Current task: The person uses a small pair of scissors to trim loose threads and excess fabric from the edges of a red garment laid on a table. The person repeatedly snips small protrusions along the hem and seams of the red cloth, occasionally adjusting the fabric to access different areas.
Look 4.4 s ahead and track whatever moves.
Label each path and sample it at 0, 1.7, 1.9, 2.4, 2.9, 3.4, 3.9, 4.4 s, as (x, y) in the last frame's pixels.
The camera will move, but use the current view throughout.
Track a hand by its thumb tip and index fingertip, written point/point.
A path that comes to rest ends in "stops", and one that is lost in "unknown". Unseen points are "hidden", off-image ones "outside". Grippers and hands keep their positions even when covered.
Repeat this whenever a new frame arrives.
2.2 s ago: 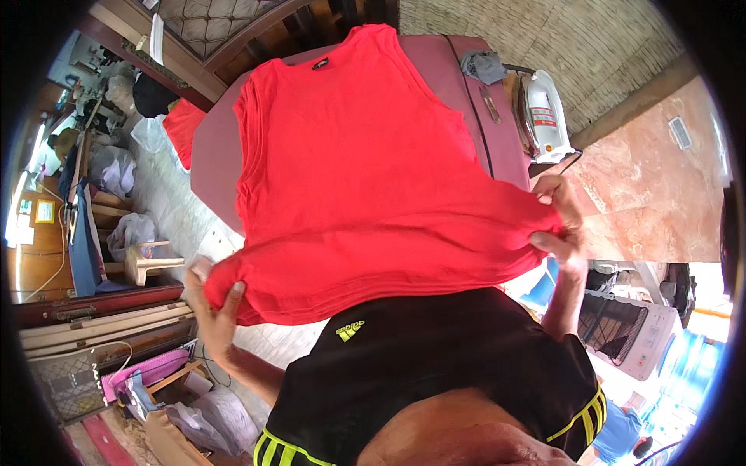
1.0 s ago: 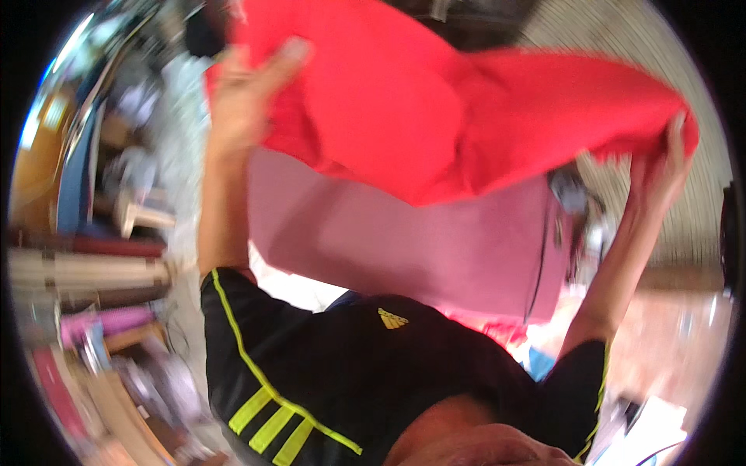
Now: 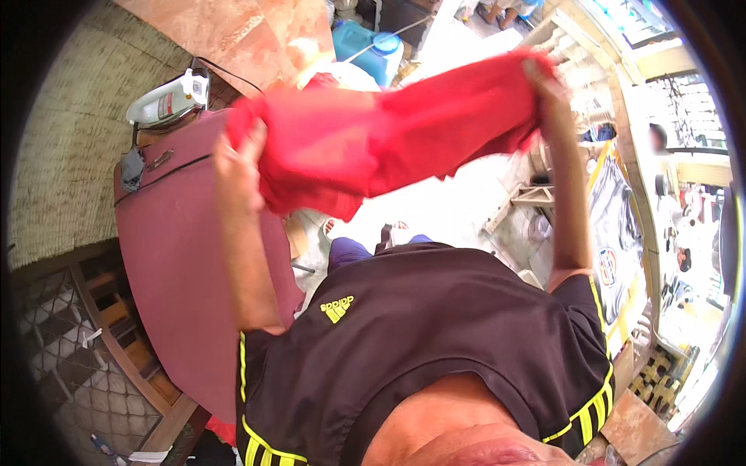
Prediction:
stack of red sleeveless shirts: (379, 140) (118, 422) (176, 317) (200, 324) (217, 301) (216, 292) (194, 296) (194, 296)
stack of red sleeveless shirts: (323, 82) (323, 82) (323, 82) (323, 82) (323, 82) (323, 82) (323, 82) (316, 128)
left hand: (253, 121)/(244, 106) outside (229, 413)/(222, 422) (238, 397)/(235, 409) (233, 385)/(232, 399) (214, 389)/(205, 394) (256, 241)/(253, 229) (328, 168)/(334, 181)
right hand: (535, 60)/(521, 62) (50, 123)/(48, 127) (178, 209)/(169, 199) (185, 201)/(185, 197) (185, 207)/(163, 185) (150, 233)/(136, 221) (292, 210)/(289, 213) (359, 121)/(357, 125)

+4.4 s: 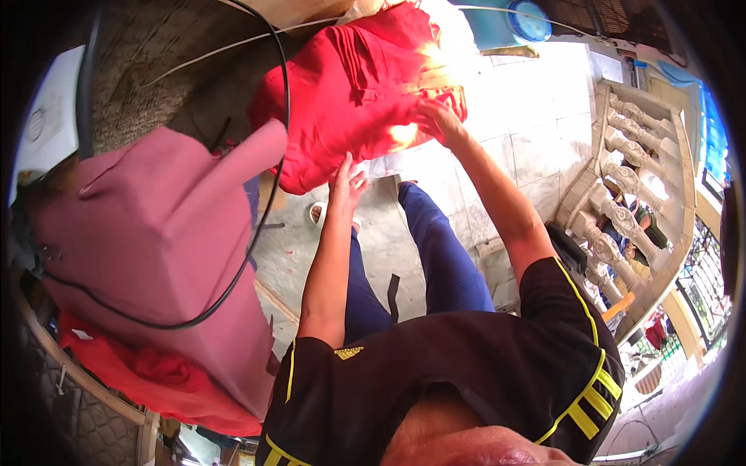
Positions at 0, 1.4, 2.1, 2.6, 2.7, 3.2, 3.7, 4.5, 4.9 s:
stack of red sleeveless shirts: (356, 99) (355, 130) (509, 308) outside outside (194, 381) (180, 393) (155, 399) (157, 399)
left hand: (347, 153)/(346, 158) (339, 215)/(337, 195) outside/(310, 461) outside outside (256, 429)/(245, 418) (161, 391)/(146, 394) (132, 381)/(126, 391) (129, 383)/(126, 393)
right hand: (423, 103)/(414, 101) (444, 120)/(420, 120) (653, 91)/(620, 43) unknown

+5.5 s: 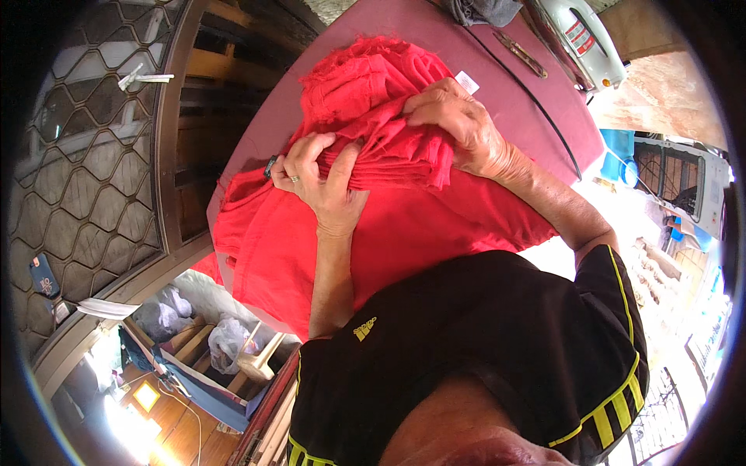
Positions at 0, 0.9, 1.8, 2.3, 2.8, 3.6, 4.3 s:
stack of red sleeveless shirts: (373, 204) (419, 314) (410, 242) (410, 233) stops
small metal thread snips: (521, 54) (521, 54) (521, 54) (498, 42) (535, 78) (479, 134) (488, 137)
left hand: (355, 162)/(358, 144) (299, 369)/(280, 358) (261, 328)/(241, 315) (391, 196)/(371, 183) (441, 159)/(437, 154) (429, 166)/(430, 163) (443, 169)/(433, 160)
right hand: (428, 137)/(413, 120) (589, 408)/(559, 382) (476, 124)/(468, 95) (506, 54)/(501, 35) (536, 68)/(523, 76) (486, 136)/(469, 129) (490, 141)/(473, 128)

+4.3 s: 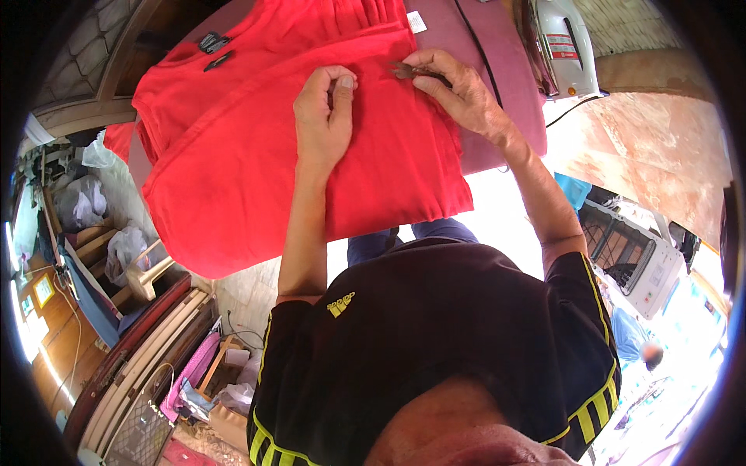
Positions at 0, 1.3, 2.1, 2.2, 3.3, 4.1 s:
stack of red sleeveless shirts: (303, 142) (303, 142) (303, 142) (303, 142) (303, 142) (325, 133)
small metal thread snips: (417, 73) (393, 70) (475, 73) (472, 70) (443, 52) (432, 16)
left hand: (359, 85)/(352, 74) (363, 74)/(361, 70) (284, 254)/(286, 250) (290, 233)/(290, 229) (406, 135)/(400, 128) (337, 64)/(333, 63)
right hand: (418, 79)/(407, 62) (401, 75)/(403, 60) (480, 86)/(481, 74) (473, 82)/(473, 73) (413, 57)/(404, 52) (389, 27)/(368, 16)

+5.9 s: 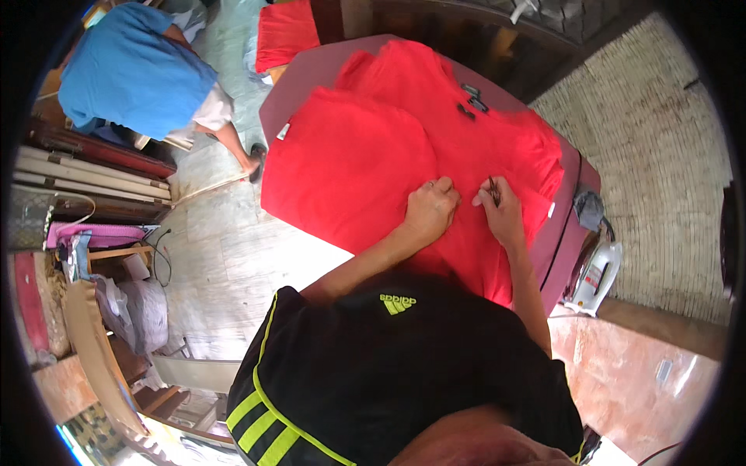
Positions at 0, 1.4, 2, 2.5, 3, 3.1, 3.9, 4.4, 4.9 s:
small metal thread snips: (494, 192) (453, 195) (470, 182) (471, 196) (468, 188) (469, 186) (470, 175) (479, 176) (478, 177)
left hand: (455, 200)/(451, 197) (437, 187)/(436, 186) (410, 220)/(399, 222) (437, 193)/(437, 190) (435, 204)/(437, 197) (442, 207)/(450, 197) (453, 204)/(448, 189) (400, 235)/(389, 239) (446, 209)/(440, 202)
right hand: (481, 190)/(482, 187) (456, 204)/(460, 197) (474, 188)/(468, 186) (468, 201)/(469, 193) (467, 196)/(467, 189) (469, 194)/(468, 188) (473, 184)/(472, 178) stops

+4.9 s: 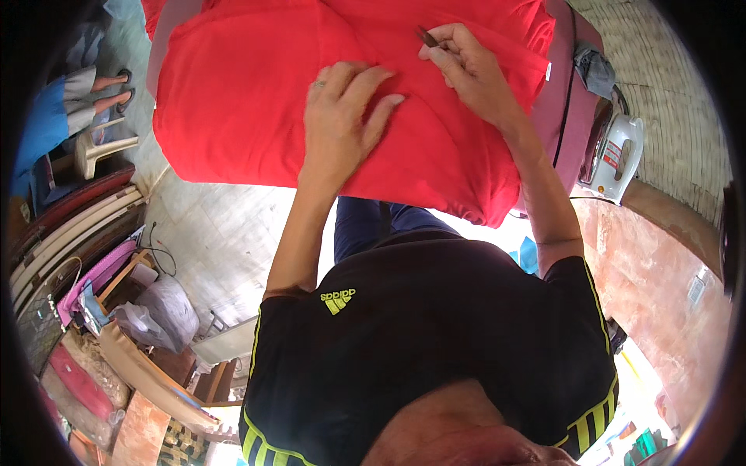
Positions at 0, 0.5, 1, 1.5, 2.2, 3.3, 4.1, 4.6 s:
stack of red sleeveless shirts: (347, 91) (347, 91) (347, 91) (376, 77) (419, 74) stops
small metal thread snips: (431, 42) (412, 49) (452, 120) (415, 116) (534, 120) (525, 100) (522, 101) (497, 88)
left hand: (393, 94)/(382, 87) (376, 90)/(362, 74) (381, 124)/(387, 111) (326, 119)/(329, 113) (501, 69)/(505, 56) (259, 19)/(258, 18) (475, 78)/(475, 74) (467, 76)/(467, 73)
right hand: (431, 51)/(428, 40) (417, 66)/(410, 44) (456, 113)/(448, 107) (398, 116)/(395, 93) (522, 113)/(535, 101) (520, 102)/(521, 86) (515, 101)/(515, 87) (501, 99)/(507, 87)

